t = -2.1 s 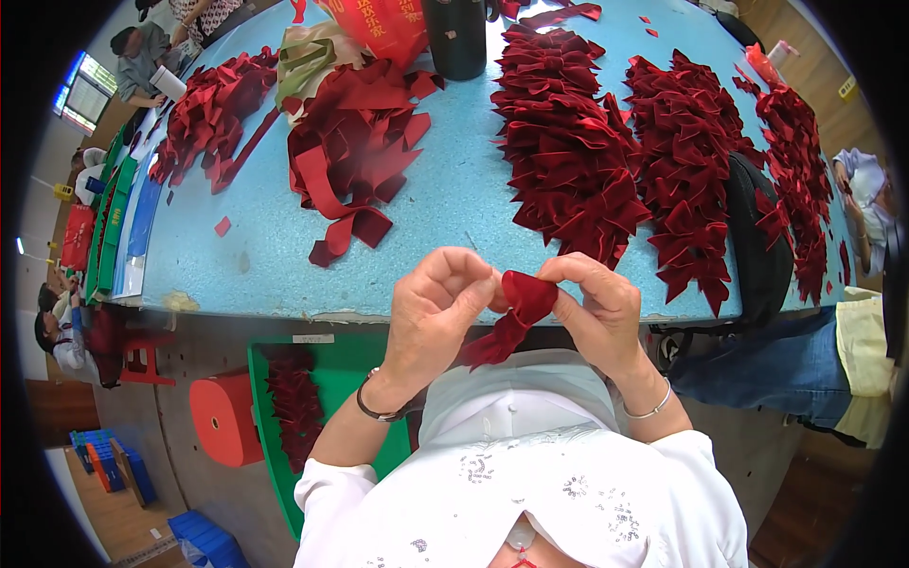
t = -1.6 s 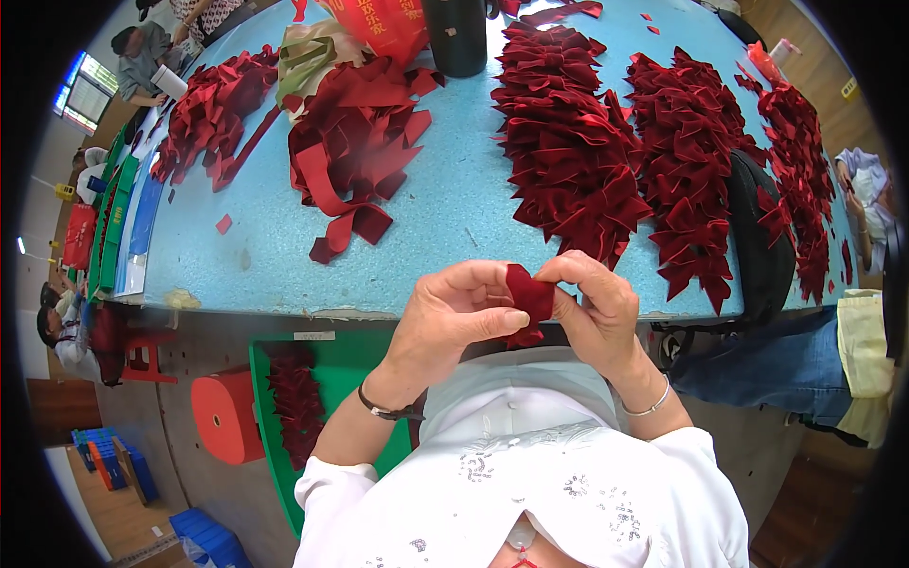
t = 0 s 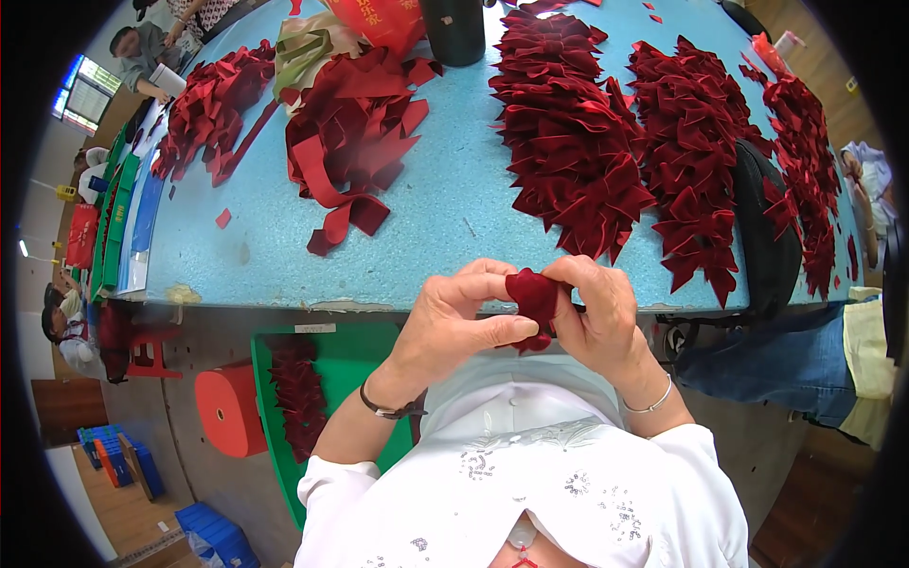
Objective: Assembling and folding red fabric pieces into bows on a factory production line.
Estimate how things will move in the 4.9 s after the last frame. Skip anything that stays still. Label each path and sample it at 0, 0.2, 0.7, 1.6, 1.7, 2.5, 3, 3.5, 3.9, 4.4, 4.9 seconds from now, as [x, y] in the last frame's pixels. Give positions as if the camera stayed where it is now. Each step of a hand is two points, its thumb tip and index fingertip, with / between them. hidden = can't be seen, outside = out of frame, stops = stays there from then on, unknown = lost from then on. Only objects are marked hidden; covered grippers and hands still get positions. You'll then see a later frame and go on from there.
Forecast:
dark red velvet ribbon bow: [533, 304] [524, 302] [511, 313] [516, 276] [513, 284] [523, 313] [514, 289] [521, 305] [522, 310] stops
left hand: [525, 317]/[529, 288] [522, 318]/[516, 300] [510, 275]/[507, 269] [465, 271]/[463, 254] [457, 269]/[456, 251] [474, 301]/[464, 268] [506, 320]/[479, 272] [509, 323]/[491, 292] [506, 324]/[477, 313] [517, 333]/[489, 300] [510, 339]/[484, 326]
right hand: [551, 282]/[555, 274] [545, 283]/[550, 272] [525, 292]/[524, 289] [536, 287]/[550, 288] [532, 299]/[549, 293] [538, 329]/[551, 300] [530, 322]/[536, 309] [541, 319]/[535, 307] [548, 311]/[543, 304] [548, 309]/[545, 306] [559, 293]/[551, 298]

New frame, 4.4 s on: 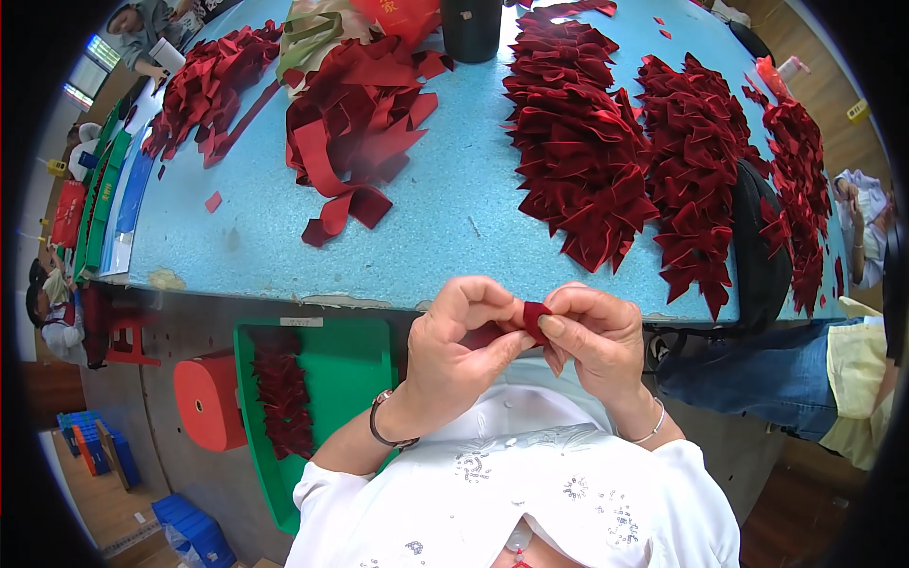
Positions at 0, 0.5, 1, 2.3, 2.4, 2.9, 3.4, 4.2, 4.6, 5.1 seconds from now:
dark red velvet ribbon bow: [533, 319] [535, 318] [534, 359] [542, 356] [537, 335] [553, 347] [545, 352] [543, 309] [518, 309] [519, 317]
left hand: [522, 337]/[498, 303] [516, 343]/[493, 329] [522, 350]/[532, 315] [520, 345]/[512, 337] [514, 326]/[504, 323] [529, 331]/[515, 331] [532, 346]/[524, 316] [531, 336]/[527, 298] [524, 348]/[532, 300] [529, 332]/[541, 322]
right hand: [556, 314]/[552, 311] [567, 298]/[559, 303] [559, 323]/[547, 322] [554, 319]/[556, 307] [570, 312]/[572, 298] [574, 341]/[577, 322] [573, 345]/[570, 332] [574, 310]/[573, 298] [590, 303]/[596, 290] [561, 306]/[558, 304]

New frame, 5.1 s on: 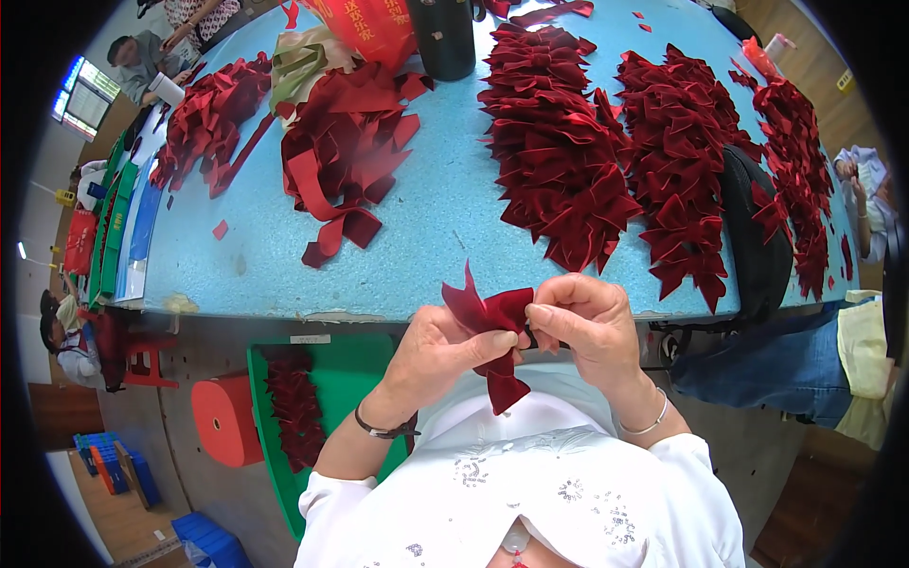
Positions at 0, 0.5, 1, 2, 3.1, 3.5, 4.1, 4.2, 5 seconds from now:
dark red velvet ribbon bow: [497, 324] [498, 328] [495, 320] [494, 332] [490, 293] [499, 298] stops
left hand: [507, 337]/[521, 327] [503, 318]/[516, 319] [496, 316]/[508, 309] [509, 330]/[514, 333] [482, 279]/[490, 272] [496, 297]/[494, 282] [494, 292]/[491, 286] [493, 293]/[491, 286] [511, 302]/[506, 286]
right hand: [537, 310]/[535, 309] [537, 301]/[532, 301] [532, 298]/[534, 265] [526, 307]/[523, 301] [532, 327]/[534, 323] [545, 324]/[551, 321] [529, 334]/[539, 325] [525, 332]/[533, 321] [532, 323]/[534, 322]

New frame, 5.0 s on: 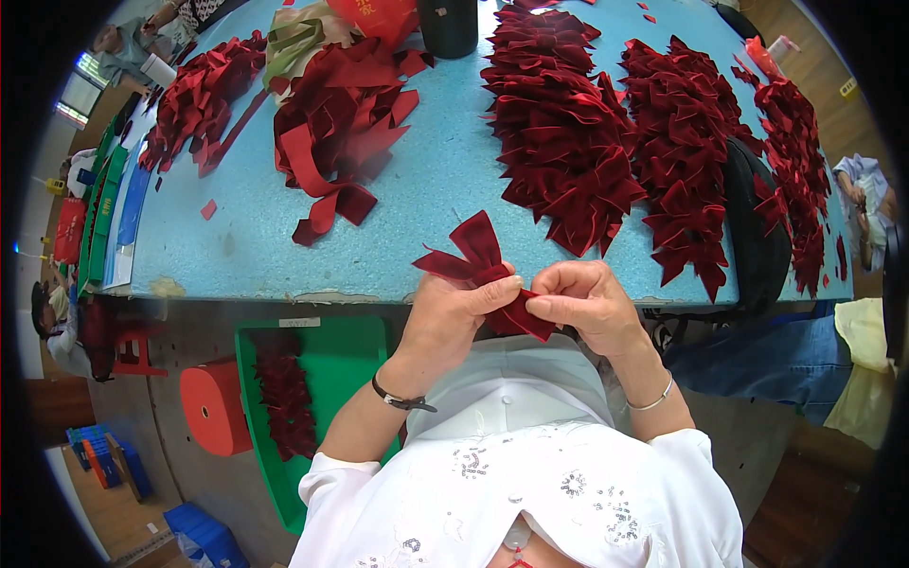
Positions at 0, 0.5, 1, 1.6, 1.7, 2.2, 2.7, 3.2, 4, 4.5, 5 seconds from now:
dark red velvet ribbon bow: [497, 281] [506, 264] [523, 283] [533, 273] [533, 272] [508, 299] [517, 314] [507, 318] [510, 307] [521, 294] [532, 284]
left hand: [514, 282]/[508, 266] [506, 290]/[511, 264] [511, 319]/[513, 280] [522, 329]/[498, 281] [521, 330]/[503, 286] [504, 281]/[508, 271] [521, 309]/[519, 291] [513, 294]/[518, 287] [517, 300]/[521, 297] [516, 298]/[520, 280] [504, 301]/[508, 293]
right hand: [536, 305]/[538, 303] [544, 292]/[546, 287] [526, 295]/[524, 277] [539, 273]/[535, 264] [537, 275]/[535, 262] [527, 296]/[529, 274] [547, 274]/[543, 271] [536, 270]/[535, 270] [537, 253]/[534, 255] [535, 269]/[528, 258] [527, 278]/[528, 273]

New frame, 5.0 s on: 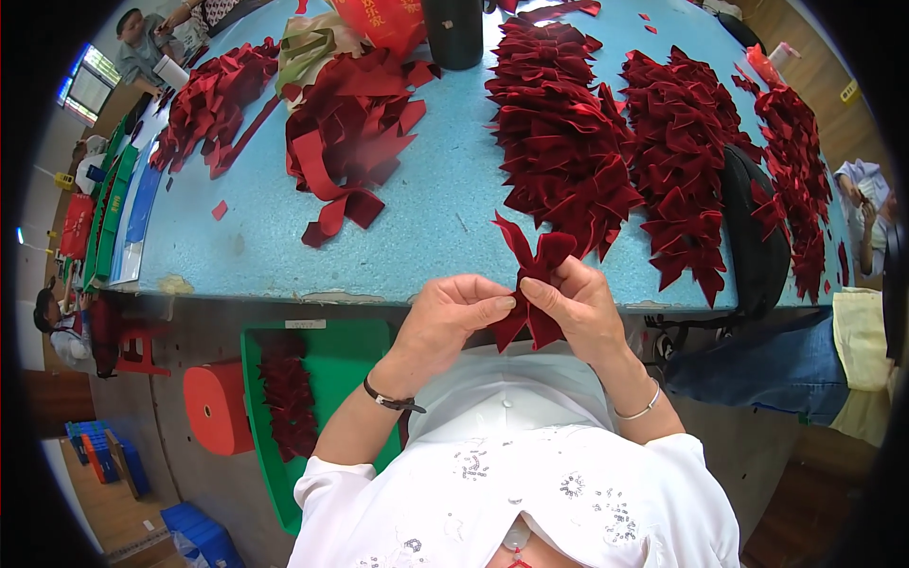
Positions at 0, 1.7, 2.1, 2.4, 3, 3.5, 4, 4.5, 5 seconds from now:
dark red velvet ribbon bow: [531, 287] [519, 291] [516, 302] [518, 295] [529, 288] [516, 295] [516, 312] [525, 301] [535, 290]
left hand: [504, 303]/[509, 295] [507, 284]/[498, 272] [504, 286]/[493, 277] [506, 272]/[504, 259] [504, 289]/[504, 290] [516, 294]/[513, 268] [491, 277]/[504, 253] [488, 249]/[488, 234] [517, 327]/[518, 323]
right hand: [527, 280]/[528, 277] [524, 292]/[524, 282] [523, 294]/[514, 284] [525, 291]/[518, 275] [540, 280]/[531, 265] [525, 292]/[519, 275] [507, 321]/[507, 299] [524, 294]/[517, 280] [539, 277]/[535, 266]

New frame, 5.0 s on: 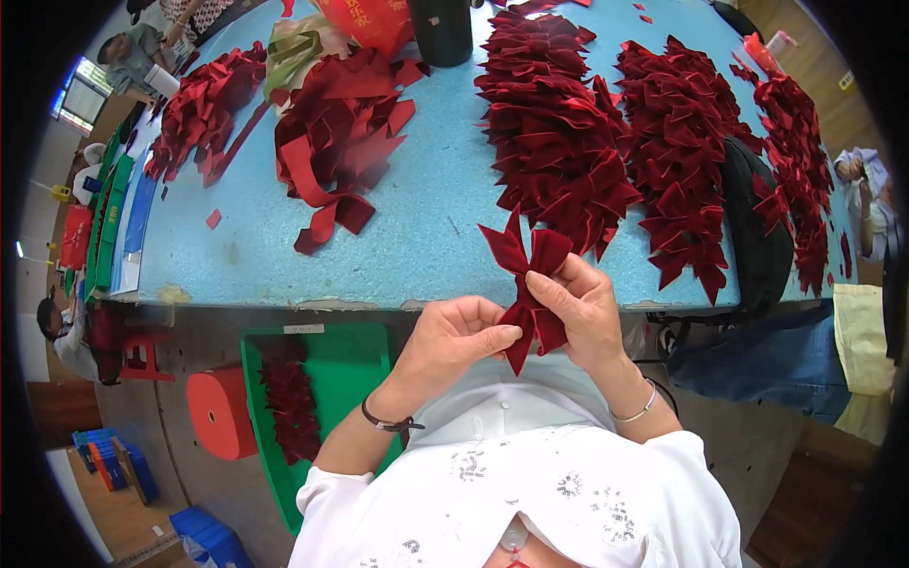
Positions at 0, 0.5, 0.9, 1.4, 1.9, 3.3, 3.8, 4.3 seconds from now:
dark red velvet ribbon bow: [530, 291] [529, 283] [516, 297] [509, 305] [501, 309] [507, 321] [503, 319] [510, 309]
left hand: [512, 330]/[514, 324] [505, 328]/[507, 314] [527, 311]/[529, 284] [523, 312]/[533, 296] [516, 300]/[527, 301] [519, 310]/[529, 315] [516, 308]/[531, 310] [522, 304]/[534, 299]
right hand: [534, 277]/[530, 266] [535, 280]/[531, 265] [533, 294]/[530, 278] [546, 291]/[541, 269] [539, 290]/[535, 268] [536, 294]/[533, 270] [533, 293]/[527, 280] [536, 282]/[530, 274]

